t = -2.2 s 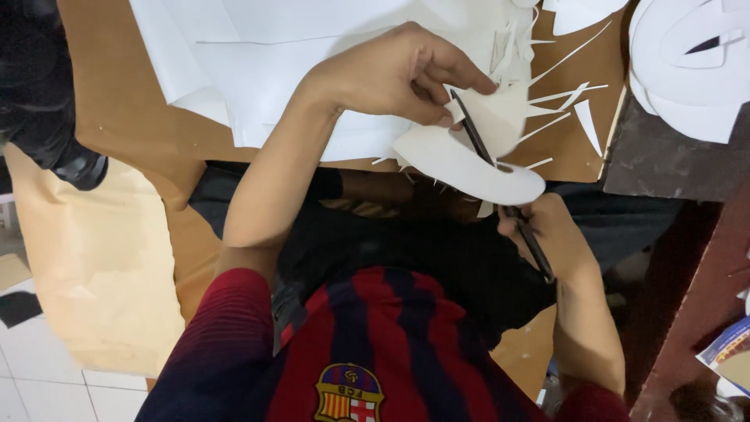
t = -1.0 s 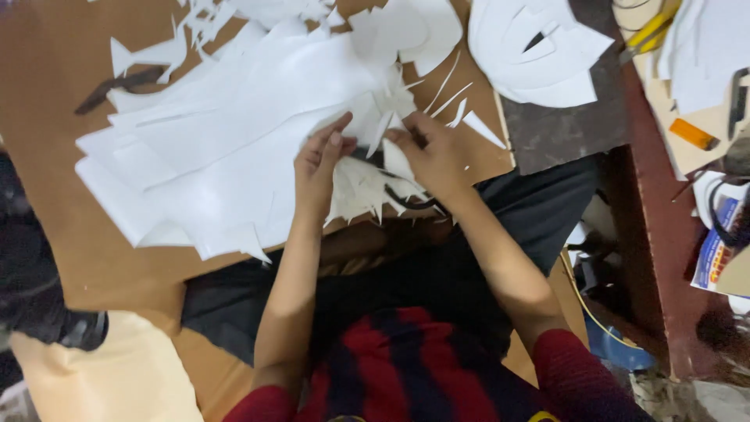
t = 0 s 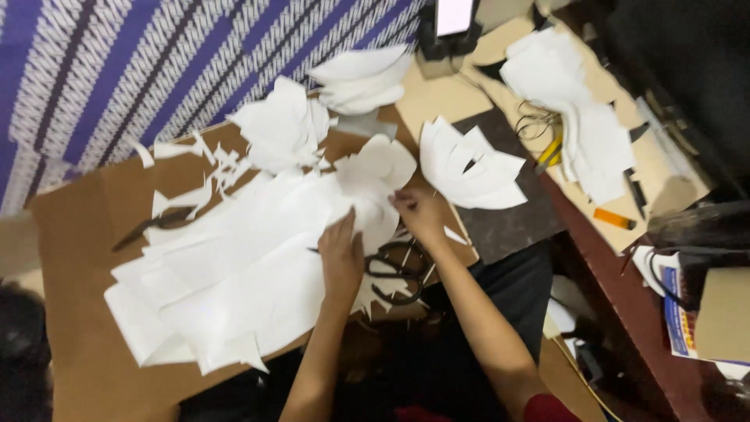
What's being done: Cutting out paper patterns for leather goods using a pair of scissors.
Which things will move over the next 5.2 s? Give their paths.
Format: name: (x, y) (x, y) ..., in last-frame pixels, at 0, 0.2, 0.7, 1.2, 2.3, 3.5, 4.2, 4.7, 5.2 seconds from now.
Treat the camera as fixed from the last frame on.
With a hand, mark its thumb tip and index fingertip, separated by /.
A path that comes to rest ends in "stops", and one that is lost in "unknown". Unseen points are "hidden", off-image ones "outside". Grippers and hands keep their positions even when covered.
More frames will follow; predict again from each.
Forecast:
large black scissors: (377, 268) (377, 268) (377, 268) (354, 259) (393, 215) (381, 306) (374, 297) stops
C-shaped white pattern piece: (366, 211) (371, 188) (450, 150) (417, 203) stops
small rounded white cutout: (369, 188) (361, 167) stops
white sheet with traced pattern: (240, 240) (240, 240) (240, 240) (236, 233) (275, 255) (309, 245) (321, 242) (317, 245) (325, 254)
left hand: (360, 236)/(356, 208) (348, 227)/(324, 200) (360, 217)/(354, 196) (337, 214)/(316, 193) (288, 208)/(280, 196) (347, 235)/(346, 245) (359, 250)/(357, 250) (353, 249)/(351, 254) (363, 254)/(350, 253)
right hand: (390, 203)/(396, 195) (387, 192)/(392, 186) (462, 162)/(460, 173) (385, 263)/(388, 235) (406, 207)/(394, 200) (390, 323)/(383, 322) (385, 306)/(384, 312) (380, 308)/(390, 325) (385, 304)/(387, 319)

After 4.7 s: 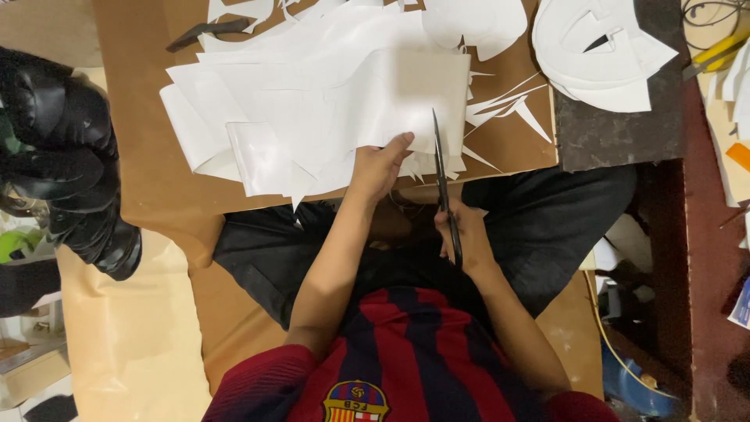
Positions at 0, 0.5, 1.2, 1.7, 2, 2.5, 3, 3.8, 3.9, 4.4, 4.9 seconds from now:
large black scissors: (443, 188) (445, 184) (442, 181) (445, 177) (444, 174) (441, 179) (445, 172) (440, 175) (441, 175) (474, 136) (450, 182)
white sheet with traced pattern: (401, 100) (410, 113) (407, 111) (408, 116) (407, 116) (394, 119) (389, 126) (381, 130) (382, 130) (398, 118) (372, 94)
left hand: (417, 132)/(412, 139) (428, 139)/(411, 137) (419, 125)/(399, 117) (431, 142)/(405, 124) (429, 140)/(404, 121) (407, 149)/(389, 121) (407, 166)/(398, 137) (391, 175)/(390, 135) (387, 175)/(385, 137) (394, 156)/(382, 123) (389, 133)/(367, 86)
right hand: (434, 204)/(437, 225) (442, 201)/(435, 218) (435, 200)/(436, 218) (419, 198)/(425, 221) (442, 207)/(428, 212) (434, 200)/(438, 219) (439, 187)/(437, 213) (432, 196)/(437, 214) (434, 188)/(440, 213) (424, 160)/(446, 158) (451, 215)/(431, 207)

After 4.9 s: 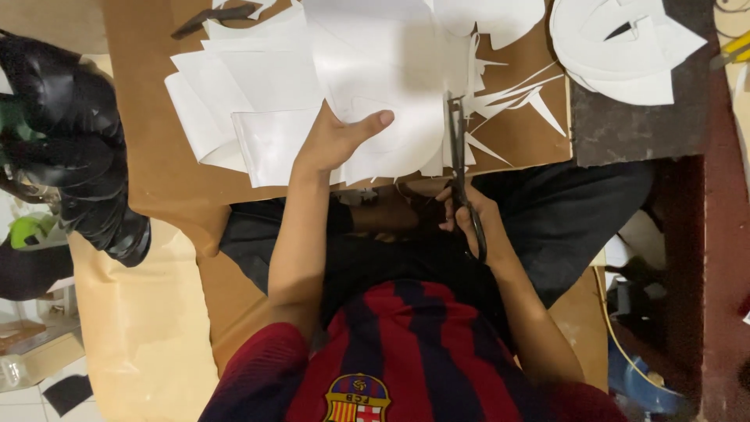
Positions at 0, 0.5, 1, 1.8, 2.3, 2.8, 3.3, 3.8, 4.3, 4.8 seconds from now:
large black scissors: (459, 173) (458, 178) (453, 191) (445, 195) (439, 189) (437, 193) (431, 183) (432, 183) (433, 175) (466, 161)
white sheet with traced pattern: (381, 82) (394, 96) (397, 92) (400, 107) (401, 121) (404, 121) (401, 135) (395, 140) (388, 145) (335, 56)
left hand: (397, 122)/(376, 74) (400, 137)/(394, 97) (395, 107)/(337, 23) (398, 124)/(389, 59) (405, 140)/(402, 77) (396, 131)/(399, 82) (400, 146)/(411, 91) (394, 146)/(411, 95) (396, 143)/(414, 95) (307, 51)/(308, 48)
right hand: (460, 207)/(439, 199) (443, 213)/(445, 209) (448, 223)/(453, 230) (437, 224)/(451, 237) (439, 225)/(439, 228) (433, 225)/(442, 236) (430, 208)/(432, 220) (431, 205)/(441, 225) (430, 196)/(443, 215) (464, 183)/(461, 206)

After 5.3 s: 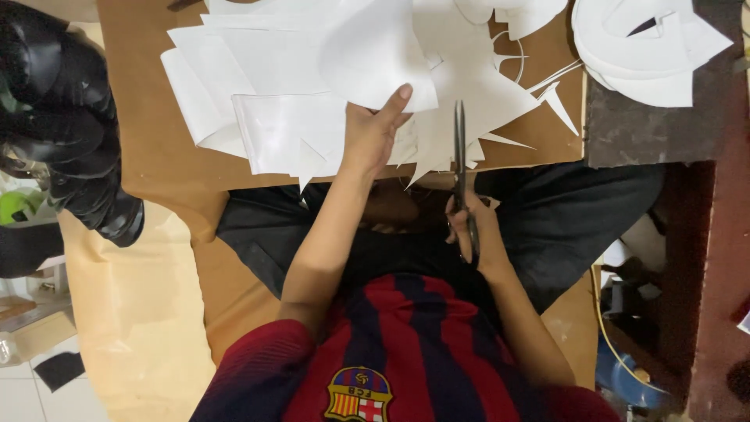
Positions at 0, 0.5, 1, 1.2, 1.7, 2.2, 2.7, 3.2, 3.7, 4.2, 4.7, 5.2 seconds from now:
large black scissors: (461, 183) (452, 176) (453, 173) (454, 173) (453, 173) (452, 172) (459, 165) (464, 164) (464, 166) (475, 162) (472, 162) (480, 154)
white sheet with traced pattern: (377, 56) (394, 63) (395, 64) (395, 63) (394, 63) (390, 60) (406, 73) (410, 73) (411, 75) (426, 94) (425, 97) (435, 113)
left hand: (414, 90)/(386, 71) (428, 113)/(403, 93) (428, 116)/(403, 95) (429, 116)/(403, 94) (429, 115)/(404, 95) (429, 117)/(397, 87) (431, 124)/(405, 97) (438, 127)/(415, 98) (433, 129)/(409, 97) (441, 138)/(405, 105) (438, 139)/(410, 105) (444, 149)/(422, 118)
right hand: (459, 184)/(450, 210) (437, 203)/(433, 199) (455, 203)/(432, 206) (456, 204)/(430, 204) (447, 204)/(441, 211) (438, 197)/(445, 218) (455, 195)/(444, 203) (458, 181)/(450, 203) (452, 196)/(450, 210) (468, 200)/(443, 170) (461, 189)/(452, 201) (471, 181)/(452, 189)

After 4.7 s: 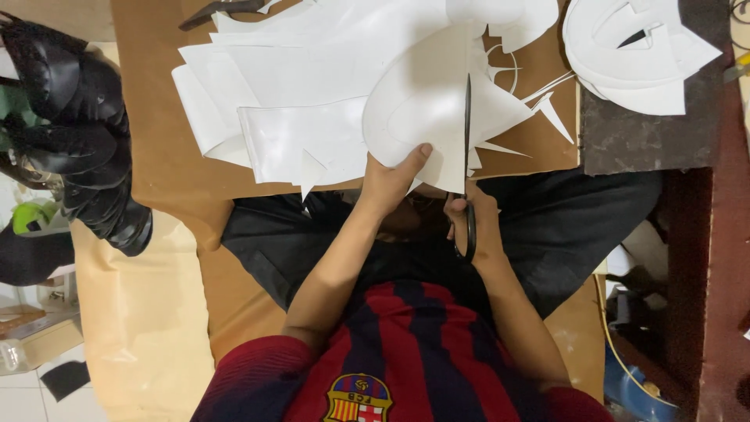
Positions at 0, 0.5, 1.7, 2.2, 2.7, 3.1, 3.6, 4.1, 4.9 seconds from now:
large black scissors: (466, 170) (473, 162) (483, 149) (564, 129) (453, 202) (447, 198) (448, 196) (449, 200) (451, 208)
white sheet with traced pattern: (420, 108) (429, 124) (435, 132) (455, 123) (423, 66) (426, 68) (432, 78) (435, 79) (465, 128)
left hand: (433, 148)/(405, 116) (439, 158)/(417, 128) (445, 166)/(417, 141) (428, 156)/(412, 101) (411, 103)/(396, 73) (426, 125)/(414, 92) (434, 134)/(424, 107) (432, 133)/(417, 92) (416, 140)/(421, 90)
right hand: (456, 197)/(448, 208) (464, 188)/(448, 196) (476, 164)/(462, 185) (487, 143)/(511, 136) (441, 240)/(432, 217) (429, 234)/(436, 221) (429, 231)/(435, 220) (440, 241)/(438, 237) (446, 256)/(447, 245)

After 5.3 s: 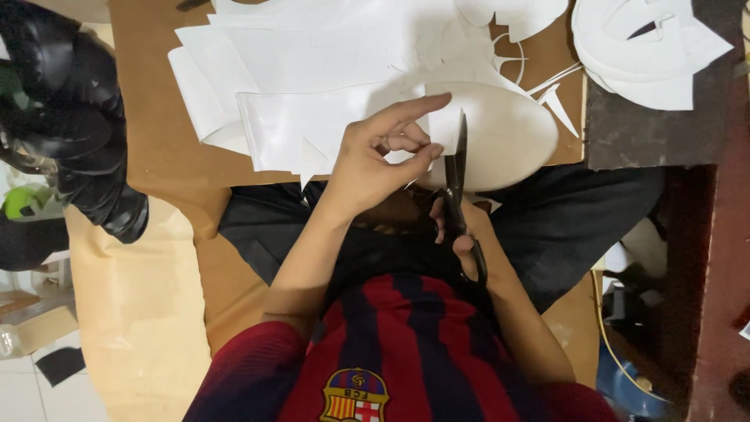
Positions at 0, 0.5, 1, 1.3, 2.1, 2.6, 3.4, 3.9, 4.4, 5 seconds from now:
large black scissors: (458, 197) (459, 194) (459, 191) (457, 203) (462, 207) (466, 204) (464, 207) (464, 217) (466, 211) (459, 220)
white sheet with traced pattern: (486, 136) (482, 130) (477, 126) (454, 122) (458, 117) (469, 96) (466, 96) (465, 110) (463, 131) (449, 142)
left hand: (439, 155)/(442, 102) (438, 151)/(443, 100) (439, 150)/(437, 103) (423, 141)/(414, 105) (428, 138)/(427, 118) (434, 159)/(445, 89) (437, 157)/(441, 92) (438, 144)/(436, 79) (443, 162)/(442, 96) (425, 143)/(425, 92)
right hand: (462, 246)/(430, 215) (448, 239)/(431, 212) (444, 235)/(448, 234) (461, 254)/(451, 244) (490, 251)/(459, 245) (472, 249)/(451, 242) (454, 259)/(455, 249) (464, 270)/(452, 247) (451, 242)/(449, 243) (463, 261)/(451, 258)

